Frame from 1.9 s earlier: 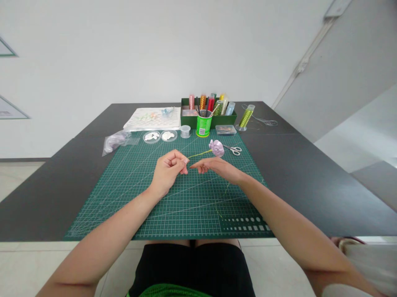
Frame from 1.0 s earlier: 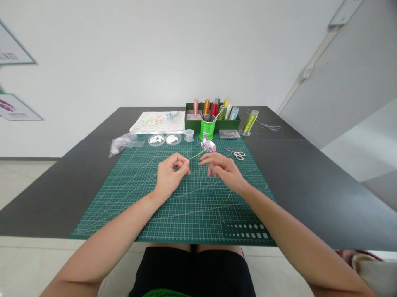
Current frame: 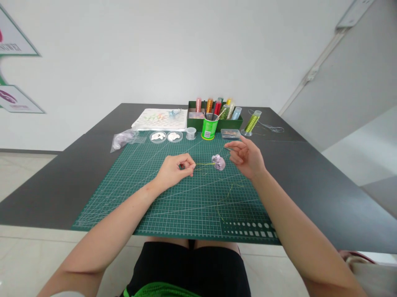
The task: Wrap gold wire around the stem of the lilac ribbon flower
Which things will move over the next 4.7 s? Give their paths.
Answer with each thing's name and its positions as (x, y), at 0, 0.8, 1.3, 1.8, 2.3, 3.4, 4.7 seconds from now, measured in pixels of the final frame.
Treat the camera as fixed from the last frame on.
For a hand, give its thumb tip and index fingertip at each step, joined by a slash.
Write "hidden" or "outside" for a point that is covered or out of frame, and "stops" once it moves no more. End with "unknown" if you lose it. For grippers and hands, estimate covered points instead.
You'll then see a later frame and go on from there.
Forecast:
lilac ribbon flower with stem: (218, 163) (223, 174) (213, 145) (201, 138) (189, 125) (214, 152) (218, 142)
thin gold wire: (231, 186) (222, 161) (238, 149) (244, 147) (250, 146) (261, 166) (264, 166)
left hand: (194, 167)/(193, 171) (196, 169)/(190, 173) (183, 150)/(177, 155) (172, 141)/(163, 147) (163, 133)/(154, 141) (193, 165)/(193, 172) (203, 165)/(199, 169)
right hand: (237, 135)/(228, 146) (245, 133)/(259, 146) (266, 145)/(268, 151) (280, 148)/(282, 151) (293, 152)/(288, 156) (200, 159)/(189, 159) (200, 161)/(198, 165)

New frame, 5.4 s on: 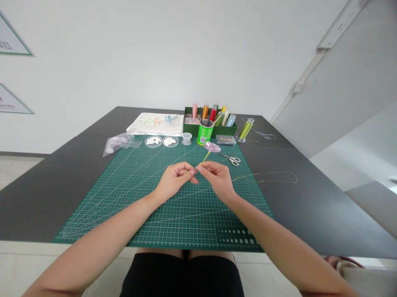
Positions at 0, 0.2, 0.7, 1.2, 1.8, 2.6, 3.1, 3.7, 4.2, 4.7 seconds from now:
lilac ribbon flower with stem: (212, 148) (212, 148) (219, 151) (224, 159) (209, 146) (215, 174) (232, 191) (221, 156) (204, 142) (209, 154)
left hand: (199, 172)/(194, 175) (199, 173)/(195, 175) (198, 171)/(195, 174) (199, 175)/(196, 177) (188, 165)/(187, 169) (189, 174)/(190, 176) (200, 184)/(197, 189) (191, 167)/(188, 171) (181, 159)/(180, 164) (186, 165)/(185, 169)
right hand: (196, 167)/(195, 172) (197, 168)/(195, 173) (196, 168)/(196, 171) (196, 169)/(196, 172) (195, 174)/(193, 177) (218, 157)/(207, 157) (215, 158)/(203, 157) (199, 175)/(194, 179) (195, 190)/(189, 194) (209, 188)/(201, 193)

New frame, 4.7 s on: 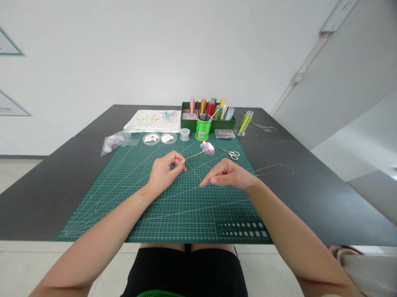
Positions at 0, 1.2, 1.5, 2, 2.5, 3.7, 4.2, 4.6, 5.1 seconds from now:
lilac ribbon flower with stem: (207, 148) (235, 189) (232, 170) (213, 146) (204, 144) (211, 165) (237, 200) (242, 187) (230, 162)
left hand: (184, 161)/(183, 165) (201, 187)/(195, 190) (200, 180)/(193, 182) (191, 165)/(185, 168) (185, 162)/(183, 164) (189, 176)/(188, 177) (205, 197)/(199, 199) (204, 190)/(199, 192) (196, 172)/(192, 177)
right hand: (207, 183)/(199, 189) (208, 160)/(196, 160) (203, 167)/(192, 168) (201, 172)/(192, 175) (203, 183)/(202, 185) (209, 163)/(214, 166) (209, 158)/(212, 163) (203, 164)/(207, 168) (201, 169)/(207, 172)

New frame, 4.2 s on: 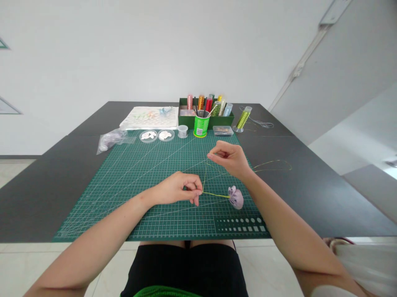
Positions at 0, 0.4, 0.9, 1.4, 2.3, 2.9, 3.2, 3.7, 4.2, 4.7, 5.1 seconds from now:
lilac ribbon flower with stem: (235, 197) (240, 184) (228, 159) (223, 153) (204, 132) (210, 140) (216, 148) (215, 143) (211, 141) stops
left hand: (203, 195)/(198, 197) (202, 188)/(197, 189) (194, 170)/(190, 174) (192, 167)/(188, 169) (181, 153)/(176, 156) (188, 159)/(184, 162) (195, 165)/(192, 167) (194, 163)/(192, 166) (193, 163)/(193, 166) (195, 166)/(193, 168) (193, 162)/(191, 166)
right hand: (207, 155)/(210, 160) (201, 161)/(205, 165) (199, 166)/(205, 169) (197, 166)/(204, 166) (221, 153)/(212, 145) (191, 163)/(188, 151) (197, 151)/(190, 159) (194, 156)/(194, 161) (192, 158)/(196, 164) (192, 159)/(197, 165) (191, 161)/(193, 165)

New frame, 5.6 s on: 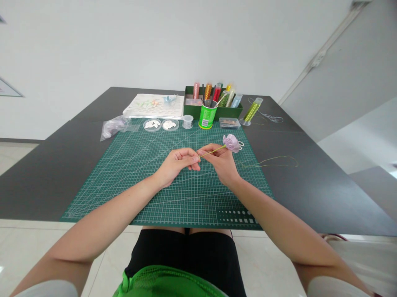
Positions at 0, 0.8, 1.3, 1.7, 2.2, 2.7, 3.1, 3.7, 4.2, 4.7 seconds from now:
lilac ribbon flower with stem: (231, 144) (213, 137) (217, 160) (229, 170) (240, 177) (237, 183) (217, 168) (230, 161) (226, 143) (220, 136)
thin gold wire: (264, 160) (264, 160) (266, 160) (269, 161) (266, 161) (264, 162) (237, 181) (236, 181) (258, 167) (257, 167)
left hand: (201, 158)/(199, 162) (191, 152)/(190, 156) (196, 163)/(195, 168) (201, 171)/(198, 174) (206, 175)/(200, 177) (203, 175)/(199, 178) (194, 167)/(193, 170) (196, 159)/(191, 162) (194, 151)/(191, 155) (196, 151)/(195, 155)
right hand: (196, 151)/(198, 155) (196, 159)/(196, 163) (211, 150)/(208, 154) (217, 145)/(204, 143) (209, 154)/(196, 149) (206, 157)/(194, 155) (219, 142)/(207, 142) (215, 143)/(212, 144) (203, 150)/(194, 143) (194, 149)/(196, 151)

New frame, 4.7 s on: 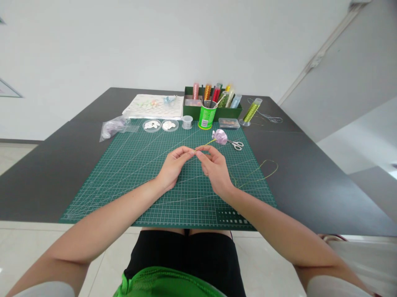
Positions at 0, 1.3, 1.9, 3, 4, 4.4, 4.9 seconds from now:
lilac ribbon flower with stem: (220, 137) (196, 142) (193, 141) (194, 141) (211, 127) stops
left hand: (195, 152)/(194, 156) (197, 154)/(197, 151) (196, 151)/(194, 150) (199, 157)/(200, 151) (202, 160)/(200, 161) (201, 157)/(199, 158) (201, 157)/(198, 158)
right hand: (194, 150)/(196, 152) (187, 169)/(191, 173) (188, 168)/(191, 171) (191, 166)/(193, 169) (197, 156)/(198, 157) (199, 152)/(198, 157) (195, 151)/(199, 158)

